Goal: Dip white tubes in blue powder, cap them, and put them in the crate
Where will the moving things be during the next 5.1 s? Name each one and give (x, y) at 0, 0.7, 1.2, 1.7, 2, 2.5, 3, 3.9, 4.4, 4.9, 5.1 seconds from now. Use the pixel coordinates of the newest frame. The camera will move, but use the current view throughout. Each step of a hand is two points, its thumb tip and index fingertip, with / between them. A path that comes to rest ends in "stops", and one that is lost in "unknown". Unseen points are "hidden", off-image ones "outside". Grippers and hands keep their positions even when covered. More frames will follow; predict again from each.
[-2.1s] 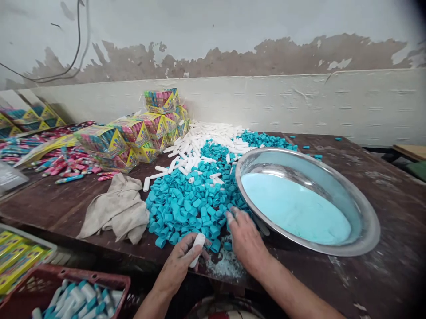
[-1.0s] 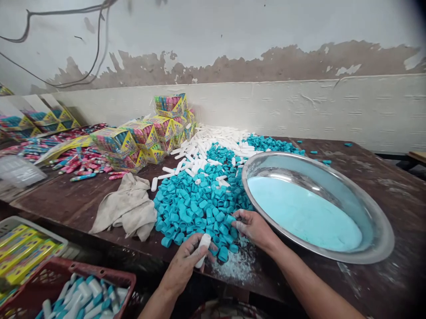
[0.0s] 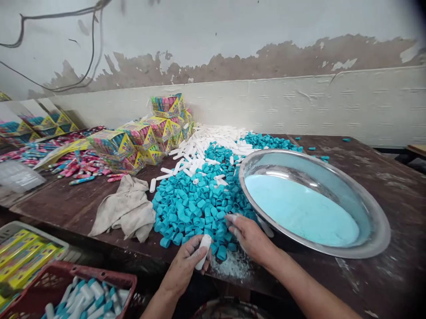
white tube: (203, 251) (206, 249) (211, 249) (208, 246) (197, 235) (177, 222) (171, 194) hidden hidden (275, 233) (282, 237)
left hand: (209, 245)/(212, 247) (212, 244)/(215, 252) (213, 244)/(219, 235) (212, 238)/(215, 231) (199, 229)/(198, 219) (179, 221)/(181, 215) (172, 192)/(173, 191) (227, 164)/(231, 162) unknown
right hand: (234, 224)/(225, 218) (216, 202)/(216, 202) (229, 240)/(219, 234) (227, 238)/(217, 228) (227, 205)/(229, 188) (210, 232)/(208, 201) (190, 208)/(187, 190) unknown

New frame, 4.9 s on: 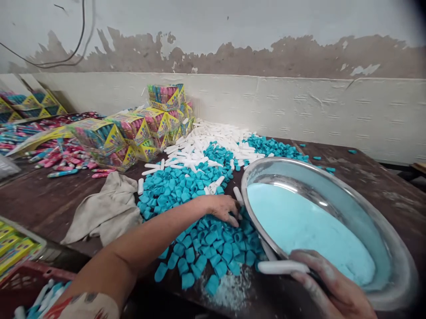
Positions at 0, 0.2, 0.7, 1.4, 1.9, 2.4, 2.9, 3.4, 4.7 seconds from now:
white tube: (283, 267) (292, 275) (253, 299) (236, 305) (201, 284) (165, 281) (175, 284) (184, 307) outside
blue cap: hidden hidden hidden hidden hidden hidden (192, 270) (201, 292) (194, 310)
left hand: (238, 227)/(239, 223) (221, 236)/(221, 240) (199, 266)/(207, 239) (160, 241)/(161, 226) (190, 287)/(195, 260) (166, 286)/(173, 284) (177, 287)/(186, 280) outside (180, 318)/(178, 318)
right hand: (297, 275)/(292, 260) (307, 286)/(300, 267) (266, 300)/(259, 284) (245, 300)/(239, 290) (211, 283)/(202, 277) (195, 258)/(196, 256) (195, 277)/(188, 267) (204, 292)/(204, 291) (204, 310)/(201, 314)

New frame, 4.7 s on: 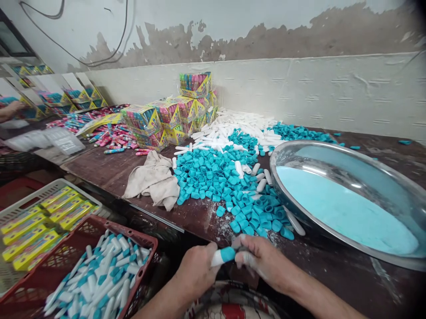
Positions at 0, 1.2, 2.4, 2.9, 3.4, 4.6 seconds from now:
white tube: (216, 259) (214, 239) hidden hidden hidden hidden
white tube: (239, 169) (239, 169) (239, 169) (245, 172) (251, 176) hidden
blue cap: (228, 254) (219, 230) hidden hidden hidden hidden
left hand: (217, 257)/(214, 258) (234, 244)/(232, 244) (125, 263)/(124, 248) (245, 165)/(240, 163) (252, 178)/(251, 178) (303, 192)/(283, 179)
right hand: (239, 250)/(237, 252) (237, 240)/(231, 237) (249, 242)/(243, 233) unknown

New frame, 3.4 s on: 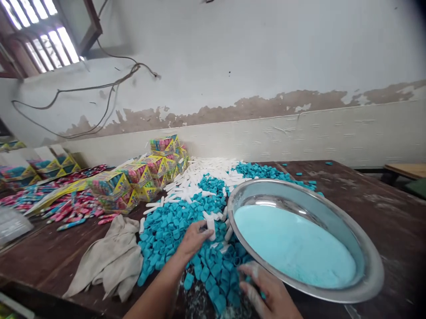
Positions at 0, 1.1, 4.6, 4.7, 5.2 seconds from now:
white tube: (211, 228) hidden (276, 237) (263, 238) (208, 273)
left hand: (212, 230)/(213, 229) (249, 238)/(239, 225) (276, 244)/(281, 242) (263, 245)/(271, 238) (210, 279)/(215, 260)
right hand: (244, 284)/(235, 273) (272, 244)/(272, 247) (277, 240)/(270, 241) (268, 241)/(262, 239) (216, 282)/(214, 265)

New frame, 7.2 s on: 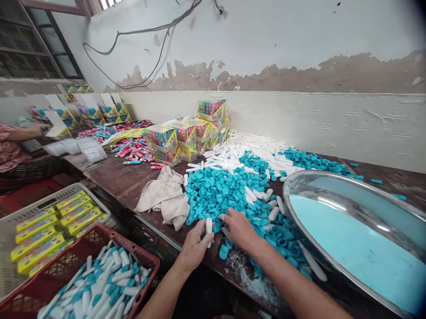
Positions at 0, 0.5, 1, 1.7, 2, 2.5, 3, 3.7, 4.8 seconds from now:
white tube: (209, 230) (211, 236) (204, 235) (219, 248) (223, 250) (236, 267) (241, 275) (195, 256) (222, 272)
blue cap: hidden hidden hidden (232, 235) (238, 242) (252, 264) (254, 274) (202, 246) (230, 267)
left hand: (214, 233)/(215, 225) (216, 234)/(218, 231) (208, 234)/(211, 229) (224, 248)/(227, 237) (229, 253)/(232, 244) (239, 278)/(242, 271) (240, 280)/(236, 272) (202, 254)/(197, 260) (232, 282)/(223, 275)
right hand: (225, 226)/(220, 219) (226, 228)/(220, 225) (229, 220)/(226, 219) (238, 239)/(232, 237) (245, 245)/(238, 245) (253, 264)/(260, 276) (256, 274)/(266, 280) (229, 258)/(217, 252) (232, 269)/(234, 271)

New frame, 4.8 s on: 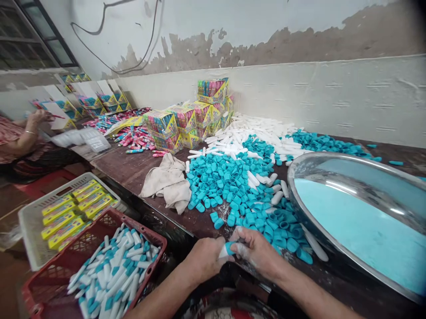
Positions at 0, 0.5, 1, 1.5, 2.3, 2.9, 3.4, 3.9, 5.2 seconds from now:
white tube: hidden hidden hidden (265, 181) (375, 234) (323, 218) (331, 222) (339, 226) (373, 229)
left hand: (233, 262)/(224, 255) (133, 246)/(127, 234) (242, 177)/(244, 174) (262, 186)/(261, 186) (329, 218)/(308, 209) (333, 220)/(320, 219) (335, 220)/(321, 220) (334, 220)/(321, 220) (378, 232)/(373, 234)
right hand: (231, 251)/(234, 252) (257, 250)/(253, 247) (277, 255)/(274, 258) (299, 253)/(290, 254) (407, 251)/(384, 241) (337, 231)/(326, 231) (342, 229)/(342, 235) (356, 232)/(349, 234) (408, 263)/(359, 220)

